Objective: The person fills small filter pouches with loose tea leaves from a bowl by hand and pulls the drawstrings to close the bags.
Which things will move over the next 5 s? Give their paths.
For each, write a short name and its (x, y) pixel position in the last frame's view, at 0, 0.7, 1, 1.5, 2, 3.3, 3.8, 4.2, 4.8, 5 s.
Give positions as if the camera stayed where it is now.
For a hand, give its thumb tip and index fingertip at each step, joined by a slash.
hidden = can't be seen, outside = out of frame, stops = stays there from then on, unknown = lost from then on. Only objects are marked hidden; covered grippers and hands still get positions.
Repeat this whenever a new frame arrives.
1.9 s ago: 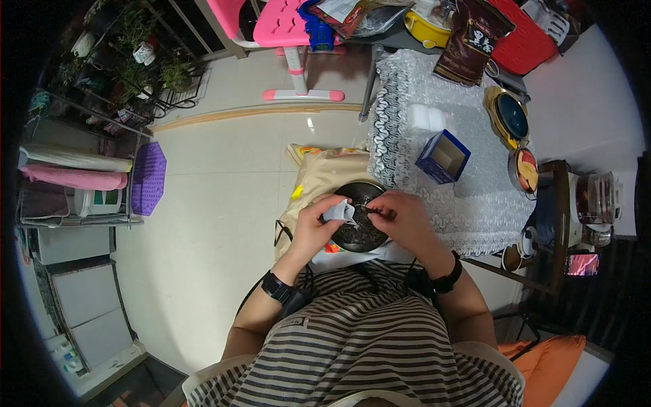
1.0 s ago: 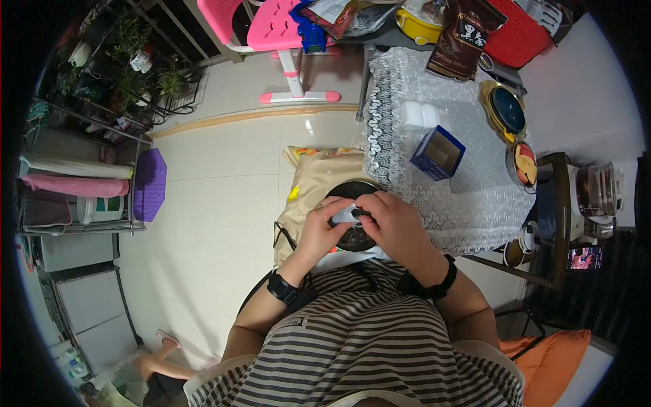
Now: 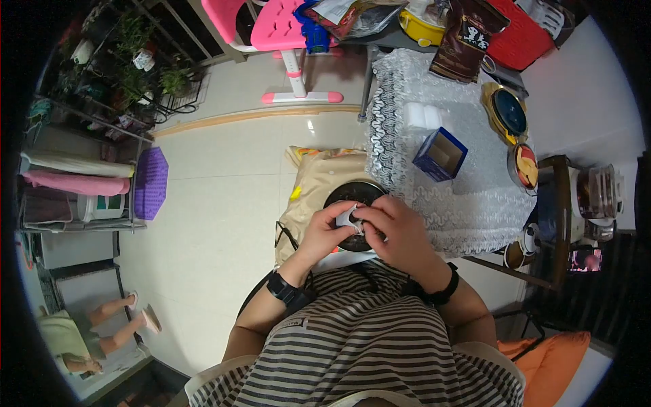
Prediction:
right hand: (366, 230)/(359, 218) (372, 218)/(374, 210) (367, 227)/(369, 220) (368, 230)/(368, 225) (374, 214)/(375, 213) (371, 230)/(369, 225) (368, 227)/(371, 218) (361, 230)/(367, 222) (386, 201)/(387, 203) (387, 194)/(387, 196)

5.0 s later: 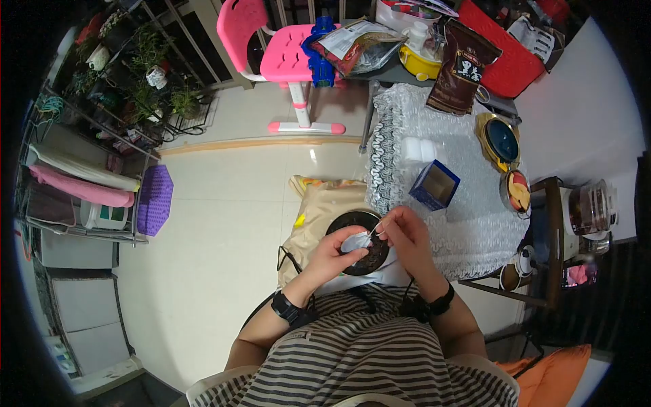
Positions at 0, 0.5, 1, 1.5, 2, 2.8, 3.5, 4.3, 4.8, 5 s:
white drawstring filter pouch: (355, 242) (372, 250) (366, 252) (362, 248) (357, 250) (354, 262) (361, 254) (354, 261) stops
left hand: (365, 255)/(367, 233) (366, 245)/(372, 241) (361, 240)/(363, 237) (355, 239)/(357, 236) (353, 234)/(358, 233) (352, 235)/(354, 233) (360, 243)/(363, 236) (350, 243)/(345, 240) (356, 248)/(351, 245) (356, 245)/(351, 243)
right hand: (385, 222)/(385, 224) (378, 231)/(381, 227) (372, 239)/(369, 233) (370, 237)/(369, 237) (366, 242)/(367, 241) (378, 234)/(378, 236) (365, 240)/(361, 230) (374, 263)/(371, 261) (364, 243)/(361, 241) (365, 244)/(364, 245)

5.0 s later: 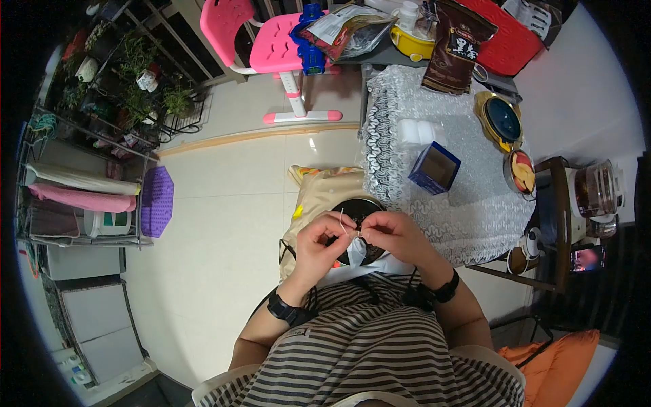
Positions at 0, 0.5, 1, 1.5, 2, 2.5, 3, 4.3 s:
white drawstring filter pouch: (356, 250) (356, 233) (361, 223) (359, 219) (358, 232) (357, 215) (362, 251) (353, 225)
left hand: (353, 236)/(347, 234) (335, 222)/(329, 225) (357, 234)/(355, 230) (353, 231)/(351, 226) (349, 231)/(349, 228) (345, 234)/(342, 232) (348, 239)/(344, 240) (339, 219)/(342, 215)
right hand: (363, 234)/(361, 235) (368, 235)/(369, 235) (367, 231)/(376, 221) (367, 229)/(370, 216) (364, 234)/(365, 228) (363, 246)/(366, 240) (357, 233)/(353, 229) (354, 234)/(356, 213)

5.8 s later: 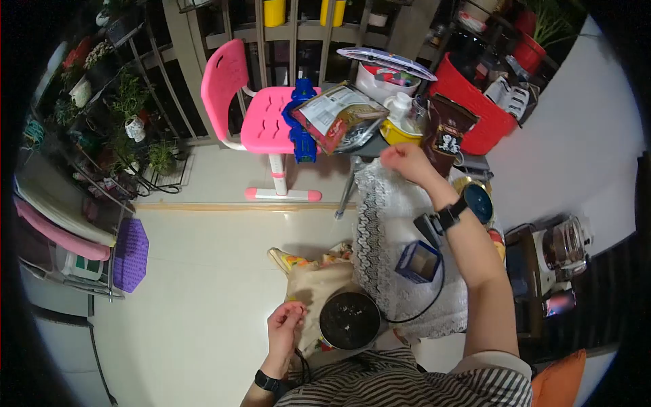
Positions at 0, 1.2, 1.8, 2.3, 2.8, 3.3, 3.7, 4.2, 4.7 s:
clear plastic pack of white filter pouches: hidden (413, 221) (370, 283) (355, 303) (354, 302) (398, 228) (392, 232) stops
white drawstring filter pouch: hidden hidden hidden hidden (387, 293) (454, 290) (398, 283) (363, 314) (360, 312)
left hand: (298, 309)/(302, 305) (335, 327)/(338, 322) (372, 300)/(350, 261) (354, 316)/(341, 290) (354, 316)/(345, 291) (392, 247)/(387, 210) (398, 312)/(401, 296) (366, 331)/(359, 317) (354, 326)/(353, 320)
right hand: (385, 155)/(383, 151) (431, 221)/(434, 220) (394, 273)/(404, 268) (385, 303)/(388, 294) (398, 294)/(404, 289) (465, 285)/(468, 290) (410, 299)/(418, 297) (364, 322)/(362, 321) (360, 319)/(356, 319)

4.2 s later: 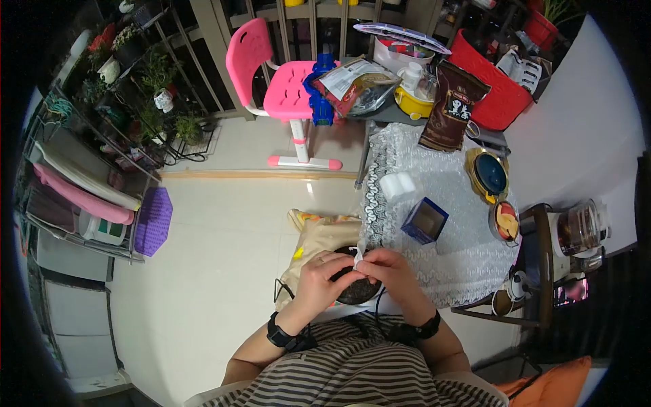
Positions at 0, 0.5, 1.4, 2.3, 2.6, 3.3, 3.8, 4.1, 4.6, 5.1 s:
white drawstring filter pouch: (359, 257) (358, 257) (347, 255) (352, 269) (348, 270) (341, 277) (346, 285) (341, 286) (344, 285) (333, 276)
left hand: (360, 275)/(354, 258) (350, 270)/(349, 263) (351, 268)/(343, 268) (357, 280)/(355, 259) (344, 269)/(344, 266) (352, 290)/(353, 258) (352, 296)/(358, 272) (343, 294)/(357, 268) (349, 298)/(351, 275) (337, 284)/(337, 269)
right hand: (359, 266)/(358, 266) (357, 265)/(354, 266) (359, 265)/(364, 256) (359, 269)/(365, 263) (355, 276)/(358, 269) (355, 285)/(354, 277) (354, 288)/(352, 282) (349, 294)/(351, 285) (356, 290)/(356, 286) (367, 279)/(365, 269)

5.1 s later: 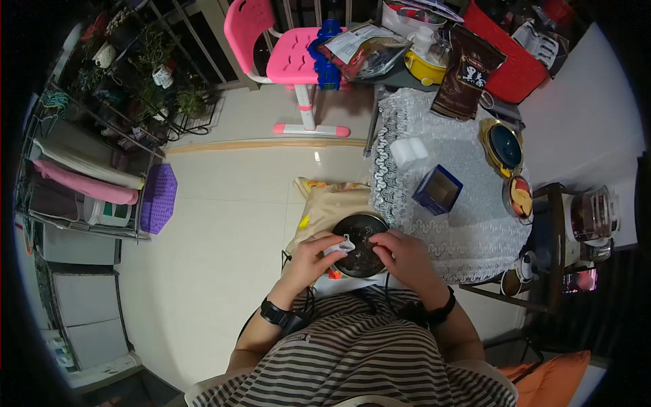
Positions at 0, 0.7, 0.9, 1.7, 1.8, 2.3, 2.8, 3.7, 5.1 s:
white drawstring filter pouch: (340, 247) (338, 247) (338, 248) (345, 246) (346, 246) (351, 247) (349, 251) (357, 249) (362, 250)
left hand: (344, 256)/(344, 240) (346, 254)/(345, 239) (345, 254)/(343, 238) (351, 254)/(349, 237) (351, 254)/(349, 237) (350, 257)/(352, 239) (356, 259)/(355, 242) (364, 254)/(362, 236) (371, 263)/(371, 237)
right hand: (376, 251)/(374, 240) (351, 259)/(353, 238) (356, 253)/(357, 242) (374, 252)/(372, 237) (373, 252)/(371, 238) (372, 254)/(368, 242) (368, 253)/(369, 241) (377, 253)/(368, 244) (376, 242)/(378, 238)

